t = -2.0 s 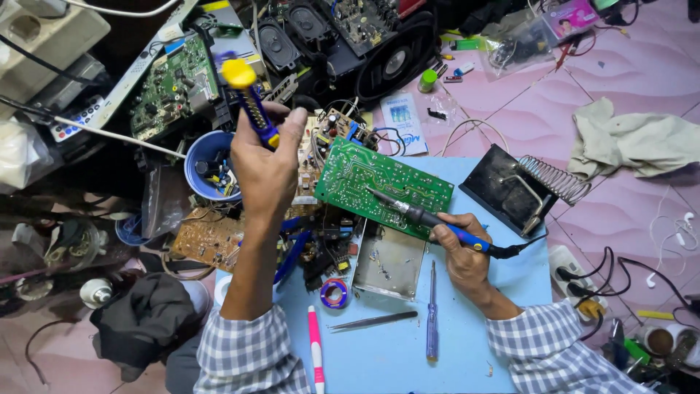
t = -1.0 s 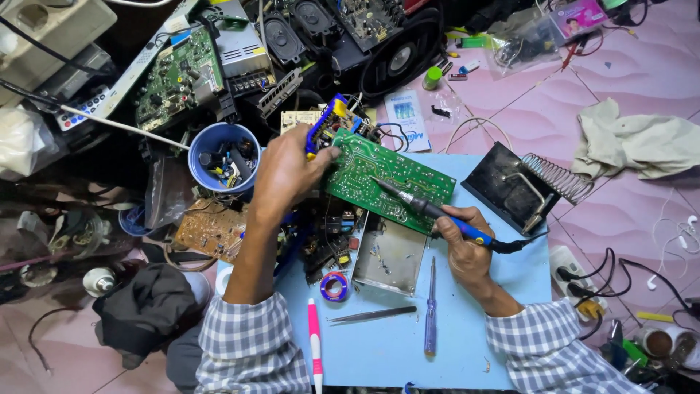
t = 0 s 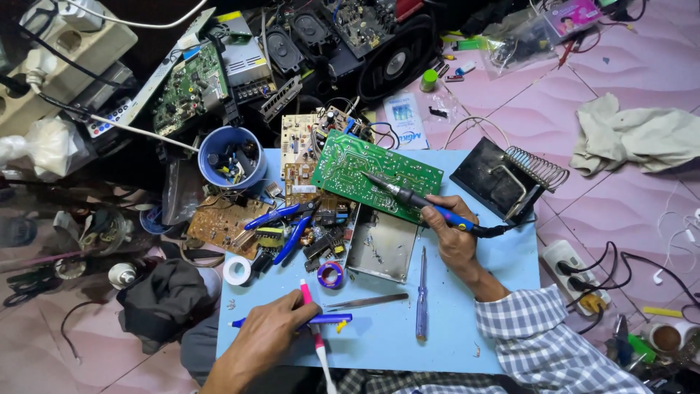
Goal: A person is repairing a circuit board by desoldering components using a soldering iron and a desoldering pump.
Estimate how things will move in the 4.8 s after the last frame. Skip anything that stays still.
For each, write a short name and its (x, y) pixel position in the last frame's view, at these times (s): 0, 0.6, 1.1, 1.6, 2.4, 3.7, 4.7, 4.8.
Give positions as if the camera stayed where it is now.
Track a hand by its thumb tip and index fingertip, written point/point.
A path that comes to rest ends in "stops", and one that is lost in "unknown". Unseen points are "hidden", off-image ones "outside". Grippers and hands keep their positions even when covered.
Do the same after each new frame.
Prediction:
green circuit board: (377, 178) (378, 178) (379, 178) (379, 178) (379, 178) (392, 168) (393, 176) (392, 176)
blue soldering iron: (424, 205) (427, 206) (427, 203) (427, 202) (428, 202) (449, 220) (455, 226) (454, 226)
blue and yellow desoldering pump: (301, 320) (317, 224) (318, 245) (313, 234) (325, 249) (300, 118) stops
pink and white toothbrush: (317, 337) (335, 202) (325, 209) (317, 200) (337, 217) (332, 99) (328, 102) (327, 103)
left hand: (297, 329)/(311, 316) (325, 237)/(321, 219) (316, 243)/(317, 219) (295, 236)/(303, 206) (310, 246)/(325, 221) (336, 137)/(330, 121) (338, 141)/(331, 127) (337, 143)/(328, 129)
right hand: (426, 211)/(427, 201) (424, 207)/(427, 198) (427, 205)/(430, 195) (428, 211)/(430, 199) (427, 210)/(431, 198) (456, 236)/(464, 223) (469, 239)/(472, 226) (469, 239)/(470, 224)

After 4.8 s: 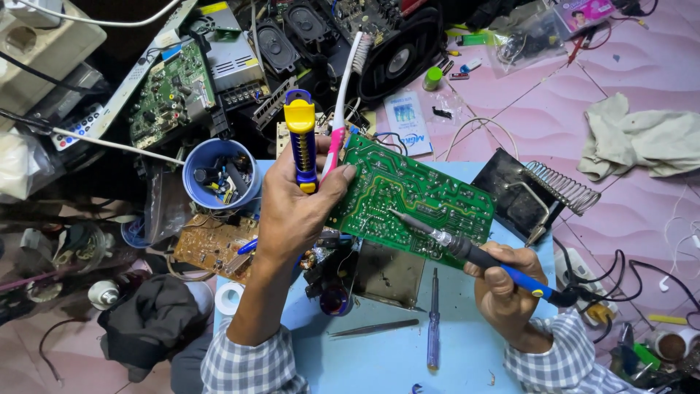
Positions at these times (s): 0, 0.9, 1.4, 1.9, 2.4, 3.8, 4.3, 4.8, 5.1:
green circuit board: (409, 202) (408, 204) (408, 201) (407, 201) (407, 201) (410, 201) (409, 201) (408, 200) (402, 184)
blue soldering iron: (476, 255) (475, 252) (473, 247) (473, 242) (470, 244) (473, 248) (471, 248) (470, 244) (459, 216)
blue and yellow desoldering pump: (302, 140) (306, 141) (306, 138) (306, 133) (306, 133) (309, 132) (308, 132) (308, 131) (292, 124)
pink and white toothbrush: (338, 123) (340, 124) (340, 123) (338, 121) (338, 121) (342, 123) (342, 123) (340, 122) (324, 116)
left hand: (349, 169)/(338, 150) (350, 169)/(340, 147) (350, 166)/(341, 147) (350, 162)/(341, 145) (349, 161)/(340, 144) (350, 162)/(343, 143) (351, 161)/(343, 142) (350, 161)/(342, 144) (337, 152)/(326, 133)
right hand: (494, 271)/(494, 253) (490, 268)/(491, 249) (491, 262)/(487, 242) (494, 257)/(488, 237) (486, 258)/(485, 243) (486, 265)/(489, 250) (485, 262)/(487, 245) (483, 259)/(486, 243) (475, 223)/(472, 212)

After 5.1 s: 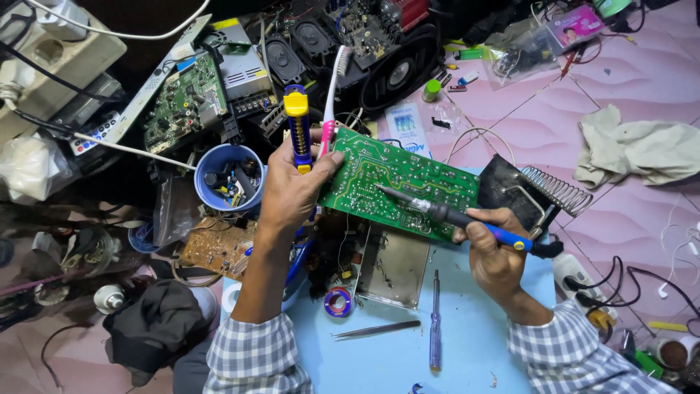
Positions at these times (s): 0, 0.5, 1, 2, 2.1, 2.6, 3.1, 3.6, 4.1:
green circuit board: (401, 186) (392, 172) (391, 177) stops
blue soldering iron: (456, 218) (448, 198) (452, 205) (454, 208) (454, 208) (452, 208) (453, 211) (454, 213) (446, 222)
blue and yellow desoldering pump: (299, 128) (283, 123) (284, 126) (285, 126) (285, 126) (288, 128) (289, 129) (286, 127) (281, 126)
pink and white toothbrush: (328, 121) (314, 116) stops
left hand: (340, 155)/(330, 137) (328, 146)/(315, 130) (330, 148)/(317, 130) (328, 149)/(316, 130) (328, 150)/(316, 131) (329, 150)/(319, 131) (331, 149)/(320, 129) (330, 150)/(319, 131) (326, 148)/(315, 131)
right hand: (471, 224)/(469, 213) (461, 202)/(458, 193) (471, 209)/(465, 200) (469, 214)/(469, 207) (471, 214)/(470, 206) (466, 213)/(465, 204) (467, 216)/(466, 208) (469, 220)/(469, 210) (454, 233)/(459, 221)

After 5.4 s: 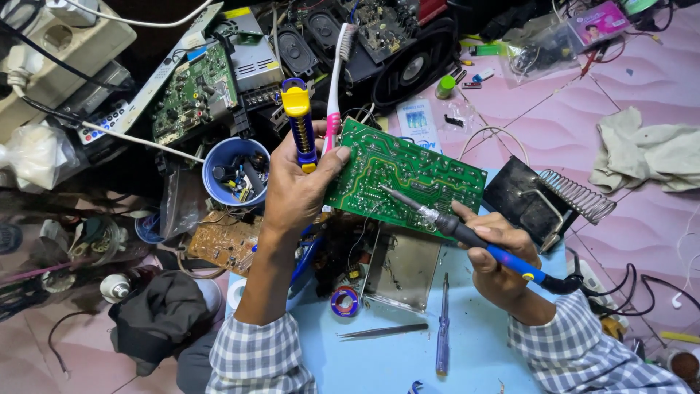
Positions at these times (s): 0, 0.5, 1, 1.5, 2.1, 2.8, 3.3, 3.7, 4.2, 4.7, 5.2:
green circuit board: (406, 180) (408, 184) (406, 185) (407, 192) (402, 189) (397, 186) (382, 172) (390, 177) (393, 180) stops
blue soldering iron: (467, 235) (475, 233) (470, 231) (467, 231) (455, 247) (453, 246) (428, 225) (427, 225) (429, 230) (458, 210) (454, 205)
blue and yellow desoldering pump: (301, 126) (295, 124) (298, 125) (303, 129) (301, 126) (300, 126) (311, 125) (323, 133) (328, 137) (320, 133) (327, 134)
pink and white toothbrush: (332, 112) (331, 112) (333, 113) (337, 116) (334, 114) (331, 113) (328, 119) (332, 128) (337, 133) (332, 128) (336, 135)
clear blue screwdriver: (444, 326) (444, 326) (444, 326) (444, 326) (444, 326) (444, 326) (444, 326) (442, 323) (435, 309) (443, 304) (443, 304)
left hand: (347, 150)/(337, 128) (345, 149)/(336, 127) (347, 150)/(338, 127) (345, 155)/(337, 130) (344, 152)/(337, 129) (346, 150)/(336, 128) (338, 146)/(330, 132) (339, 159)/(328, 150) (339, 165)/(329, 151) stops
right hand: (475, 248)/(478, 232) (485, 249)/(486, 232) (481, 246)/(482, 229) (481, 245)/(479, 229) (457, 263)/(463, 250) (454, 262)/(461, 248) (430, 231)/(435, 225) (430, 233)/(434, 228) (431, 239)/(434, 230) (461, 214)/(464, 206) (456, 206)/(462, 200)

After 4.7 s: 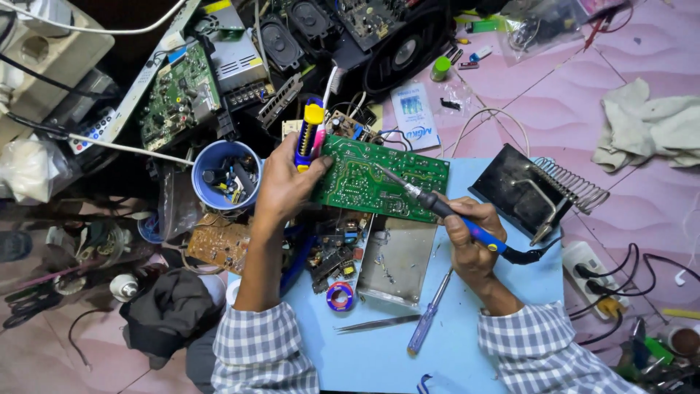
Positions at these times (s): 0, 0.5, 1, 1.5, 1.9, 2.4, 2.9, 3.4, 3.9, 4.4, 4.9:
green circuit board: (383, 180) (385, 184) (410, 179) (388, 195) stops
blue soldering iron: (446, 211) (444, 204) (460, 204) (432, 198) (425, 183) (428, 191) (433, 202) (441, 198) (434, 198) (433, 213) (437, 214)
blue and yellow desoldering pump: (308, 135) (315, 136) (346, 130) (324, 143) (321, 150) (318, 151) (314, 151) (309, 150) (314, 153) stops
pink and white toothbrush: (320, 129) (325, 136) (351, 136) (333, 145) (329, 153) (325, 155) (322, 154) (322, 148) (324, 152) stops
left hand: (331, 164)/(317, 155) (334, 164)/(322, 153) (356, 161)/(346, 148) (342, 170)/(329, 158) (339, 182)/(330, 178) (334, 177)/(325, 169) stops
right hand: (449, 216)/(452, 208) (446, 206)/(452, 200) (464, 211)/(468, 201) (434, 199)/(439, 191) (430, 184)/(431, 176) (434, 193)/(438, 188) (446, 201)/(443, 198) (458, 200)/(449, 192) (447, 195)/(439, 193) (429, 205)/(442, 207) (443, 208)/(449, 212)

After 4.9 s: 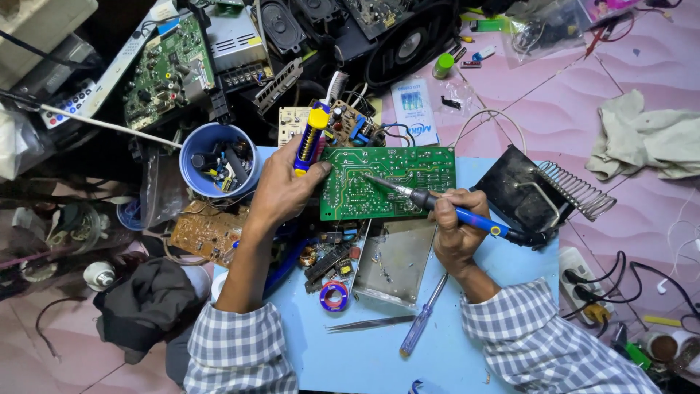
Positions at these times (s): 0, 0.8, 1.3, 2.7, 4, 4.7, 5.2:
blue soldering iron: (437, 206) (455, 179) (479, 176) (438, 202) stops
blue and yellow desoldering pump: (311, 139) (313, 139) (313, 140) (311, 139) (310, 138) (310, 139) (288, 131)
pink and white toothbrush: (322, 140) (324, 139) (324, 140) (322, 141) (321, 142) (321, 142) (306, 131)
left hand: (330, 163)/(321, 156) (331, 162)/(324, 157) (333, 162)/(321, 156) (330, 163)/(322, 159) (330, 163)/(322, 158) (330, 162)/(322, 156) (333, 155)/(306, 152)
right hand: (444, 199)/(450, 204) (452, 184)/(460, 172) (482, 180)/(486, 168) (452, 197)/(452, 198) (455, 195)/(451, 199) stops

